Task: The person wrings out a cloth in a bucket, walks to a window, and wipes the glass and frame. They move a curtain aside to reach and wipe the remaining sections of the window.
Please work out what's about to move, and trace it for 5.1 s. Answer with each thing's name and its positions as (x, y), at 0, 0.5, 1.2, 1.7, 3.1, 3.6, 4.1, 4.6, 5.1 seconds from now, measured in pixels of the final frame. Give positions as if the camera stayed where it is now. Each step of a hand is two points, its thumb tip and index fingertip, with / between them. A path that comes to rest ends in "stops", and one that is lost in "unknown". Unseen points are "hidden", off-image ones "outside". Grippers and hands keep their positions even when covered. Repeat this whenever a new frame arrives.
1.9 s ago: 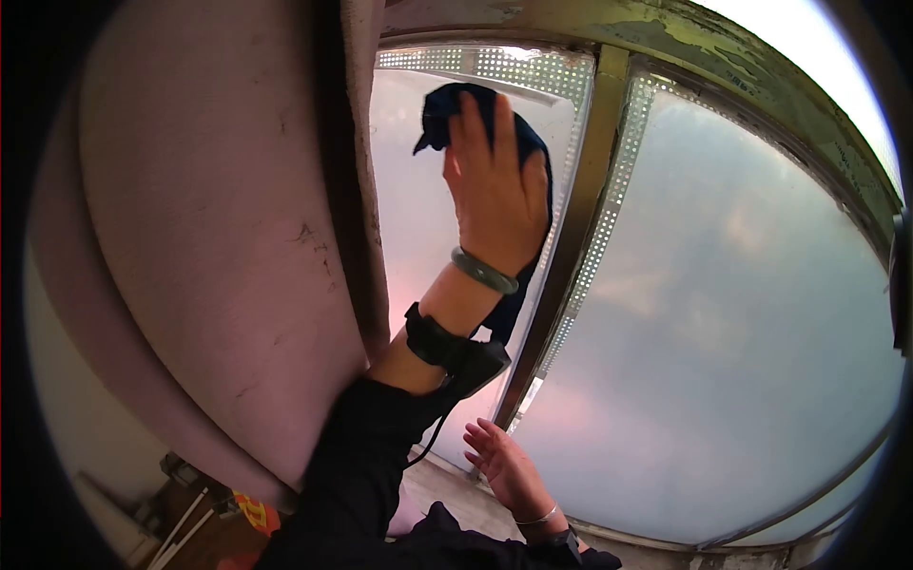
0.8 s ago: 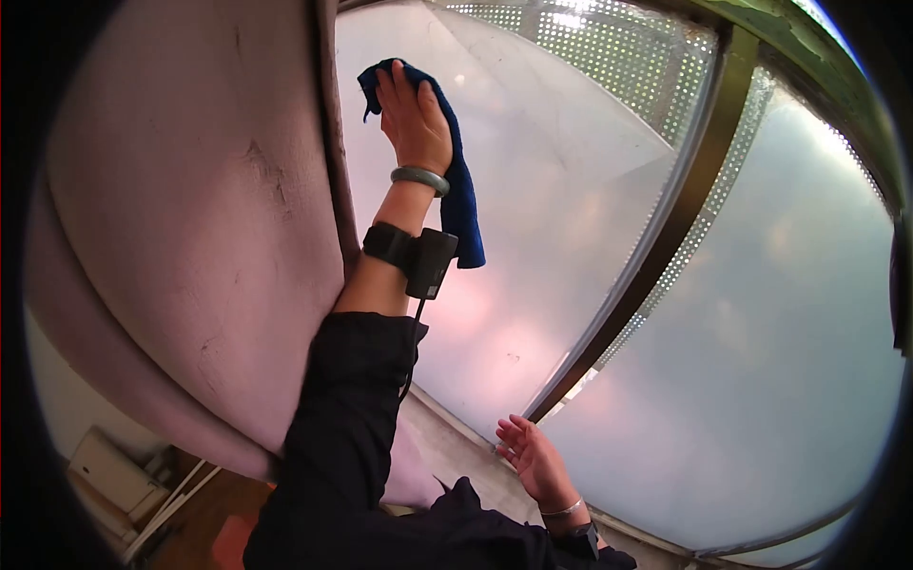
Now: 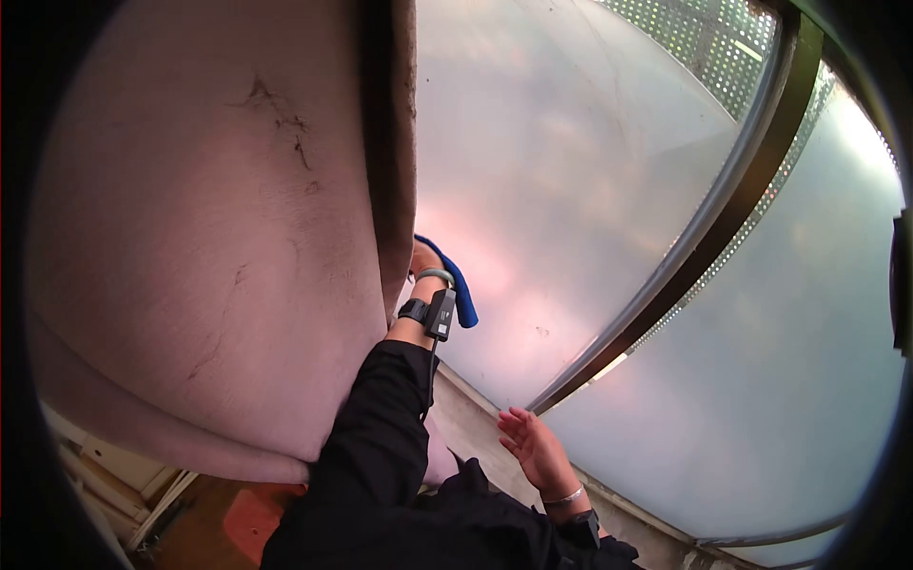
blue cleaning cloth: (449, 268) (455, 334) (470, 365) (466, 336) (395, 217) (477, 297) (424, 285) (434, 340) (473, 380)
left hand: (403, 235)/(396, 238) (428, 330)/(438, 316) (461, 361)/(473, 361) (458, 320)/(464, 316) (385, 209)/(370, 201) (496, 324)/(489, 288) (405, 269)/(393, 266) (420, 329)/(427, 337) (477, 369)/(482, 379)
right hand: (534, 413)/(511, 410) (530, 406)/(508, 400) (509, 384)/(493, 379) (514, 406)/(495, 401) (510, 407)/(492, 405) (512, 408)/(494, 405) (515, 410)/(498, 409) (519, 425)/(504, 423) (524, 447)/(512, 443)

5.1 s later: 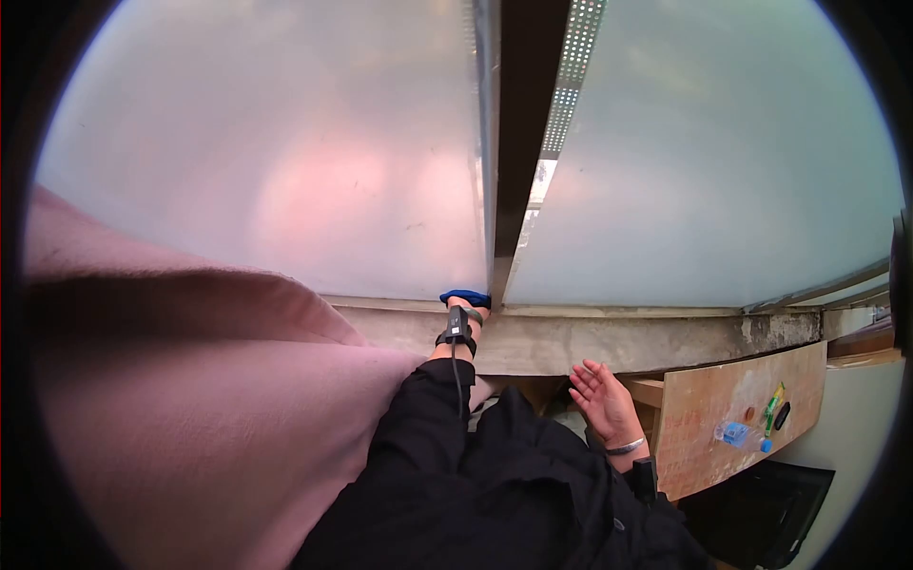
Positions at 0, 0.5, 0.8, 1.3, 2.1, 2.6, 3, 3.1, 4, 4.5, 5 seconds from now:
blue cleaning cloth: (465, 298) (438, 291) (354, 268) hidden hidden hidden hidden (46, 228) (298, 286) (229, 263) (99, 195)
left hand: (463, 285)/(472, 289) (414, 277)/(429, 260) (334, 274)/(325, 258) unknown
right hand: (605, 366)/(586, 365) (600, 348)/(578, 351) (595, 346)/(573, 350) (593, 342)/(569, 349) (580, 332)/(560, 340) unknown

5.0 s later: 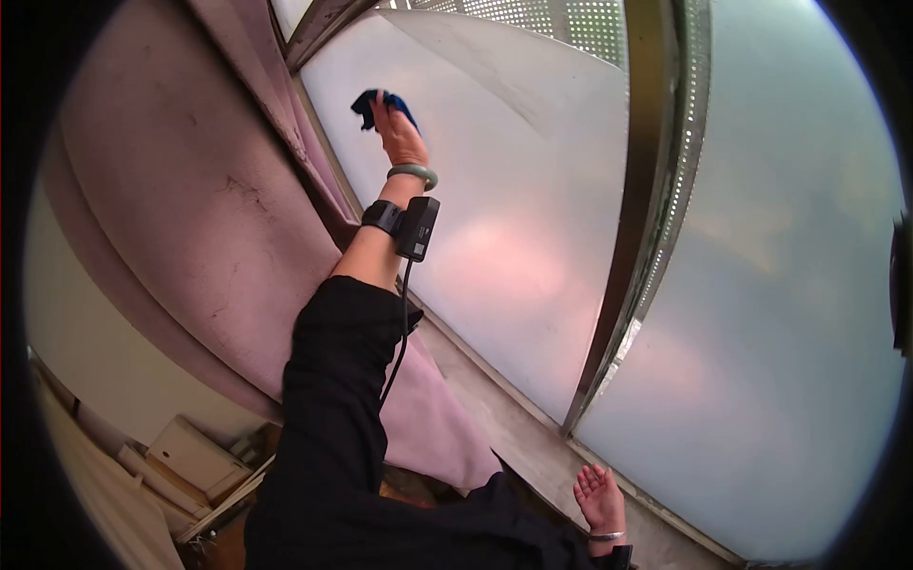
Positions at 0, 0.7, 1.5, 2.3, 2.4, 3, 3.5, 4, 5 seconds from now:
blue cleaning cloth: (385, 107) (364, 79) hidden (383, 159) (367, 146) (343, 95) (345, 107) (500, 281) (784, 380)
left hand: (388, 107)/(380, 93) (372, 74)/(364, 64) unknown
right hand: (611, 470)/(594, 467) (578, 458)/(566, 457) unknown

